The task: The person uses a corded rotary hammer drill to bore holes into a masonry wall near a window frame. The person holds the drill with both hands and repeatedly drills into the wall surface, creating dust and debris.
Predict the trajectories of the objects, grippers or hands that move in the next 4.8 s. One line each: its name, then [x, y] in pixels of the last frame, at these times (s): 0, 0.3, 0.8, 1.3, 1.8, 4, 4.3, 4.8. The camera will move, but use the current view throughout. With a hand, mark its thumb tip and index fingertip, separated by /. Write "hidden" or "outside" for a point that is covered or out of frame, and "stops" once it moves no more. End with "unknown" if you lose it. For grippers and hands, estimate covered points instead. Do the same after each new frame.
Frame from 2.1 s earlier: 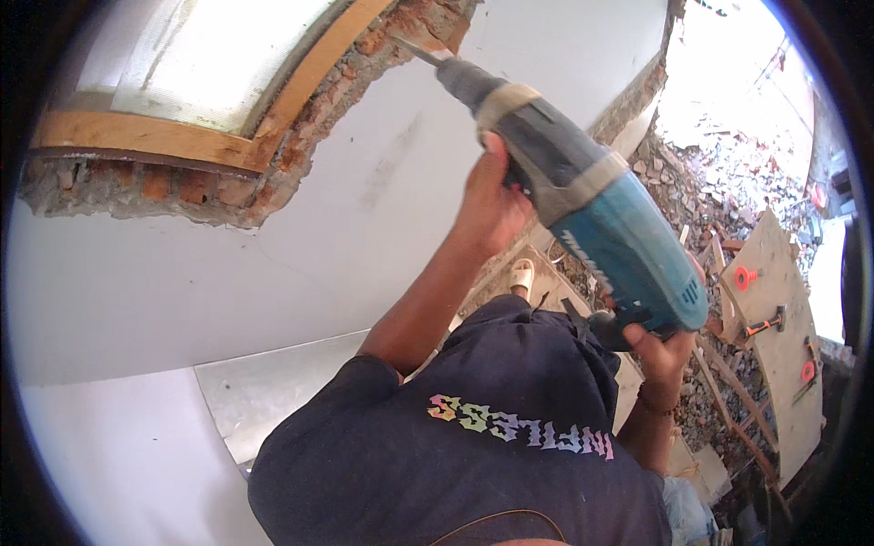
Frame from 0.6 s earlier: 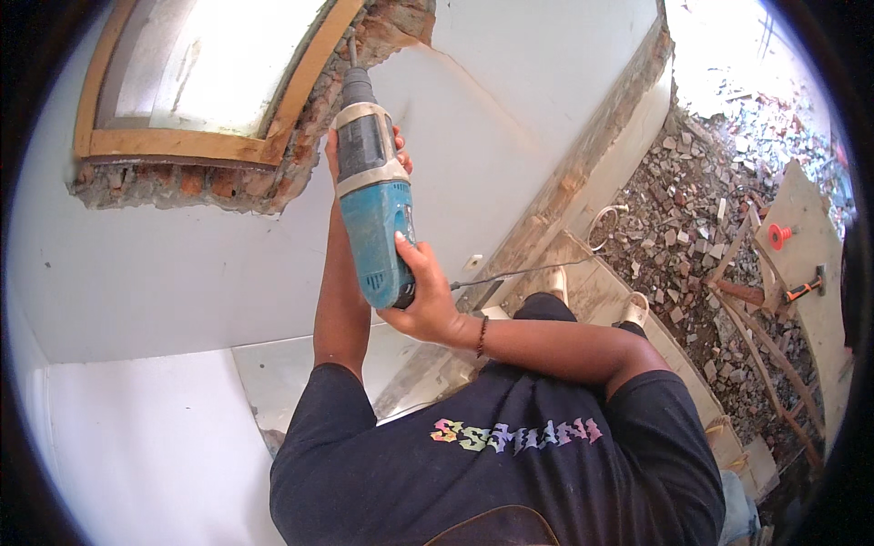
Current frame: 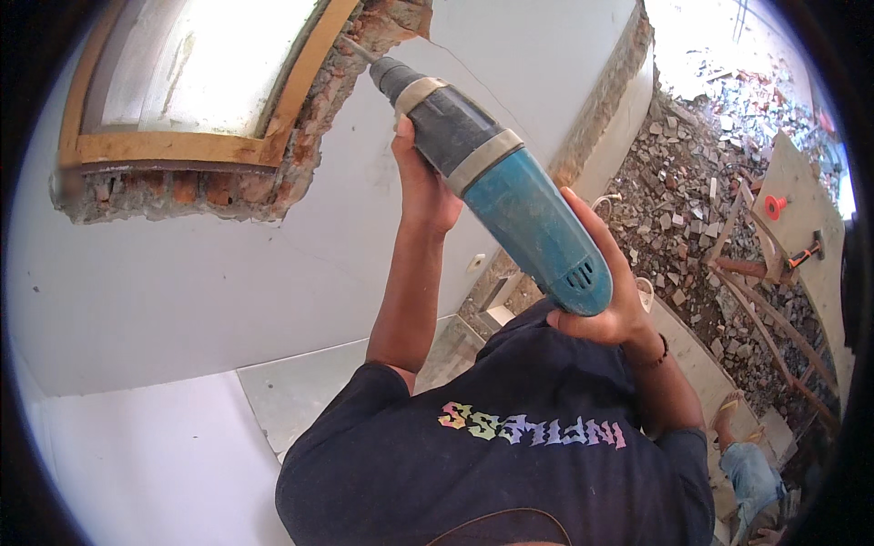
teal Makita rotary hammer drill: [497, 180] [482, 167] [404, 200] [352, 231] [515, 191] [707, 57] [599, 90] [561, 59]
left hand: [390, 117]/[440, 99] [363, 115]/[426, 90] [324, 130]/[393, 114] [313, 154]/[387, 148] [405, 133]/[453, 115] outside [487, 26]/[513, 26] [407, 15]/[455, 6]
right hand: [554, 323]/[560, 191] [534, 299]/[555, 167] [418, 326]/[462, 218] [357, 325]/[375, 263] [576, 315]/[580, 209] outside [663, 174]/[645, 120] [622, 145]/[623, 51]

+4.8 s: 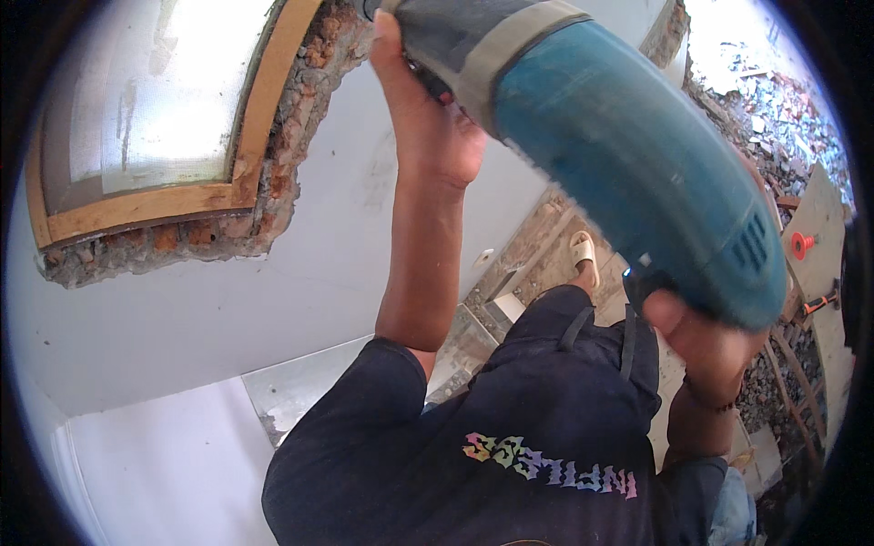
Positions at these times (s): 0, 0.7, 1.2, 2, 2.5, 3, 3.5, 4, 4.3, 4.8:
teal Makita rotary hammer drill: [587, 116] [567, 203] [487, 101] [482, 29] [694, 117] [501, 93] [466, 39] [615, 158] [510, 48] [416, 109]
left hand: [368, 32]/[442, 4] [448, 96]/[493, 78] [358, 43]/[425, 19] [350, 12]/outside outside [344, 58]/[412, 26] [318, 38]/outside [408, 67]/[481, 45] [339, 45]/[413, 5] [319, 72]/[381, 43]
right hand: [640, 299]/[685, 120] [593, 328]/[621, 235] [546, 249]/[573, 125] [569, 132]/[572, 48] [765, 241]/[737, 156] [594, 228]/[597, 99] [521, 133]/[524, 30] [691, 337]/[712, 179] [655, 208]/[625, 54] [458, 225]/[484, 122]

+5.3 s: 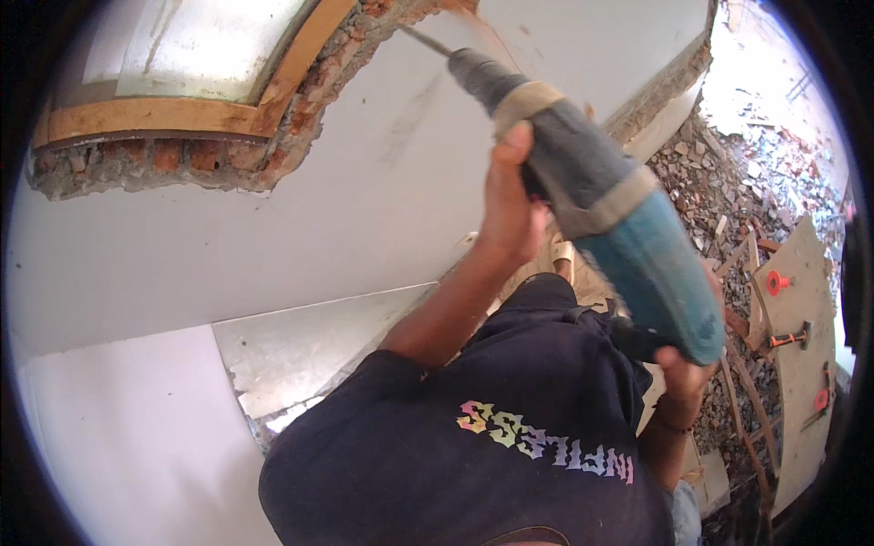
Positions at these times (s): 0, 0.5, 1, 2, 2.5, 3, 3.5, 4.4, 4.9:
teal Makita rotary hammer drill: [615, 225] [483, 213] [408, 212] [514, 203] [576, 201] [608, 296] [565, 252] [510, 250] [425, 266]
left hand: [499, 112]/[539, 101] [356, 125]/[435, 90] [329, 112]/[405, 91] [474, 60]/[526, 69] [383, 492]/[395, 475] outside [385, 221]/[432, 218] [340, 160]/[447, 111] [317, 171]/[424, 145]
right hand: [650, 342]/[686, 244] [505, 372]/[572, 250] [403, 336]/[463, 251] [742, 201]/[697, 154] [655, 287]/[609, 241] [642, 325]/[600, 284] [603, 330]/[581, 266] [554, 388]/[582, 274] [437, 386]/[473, 291]

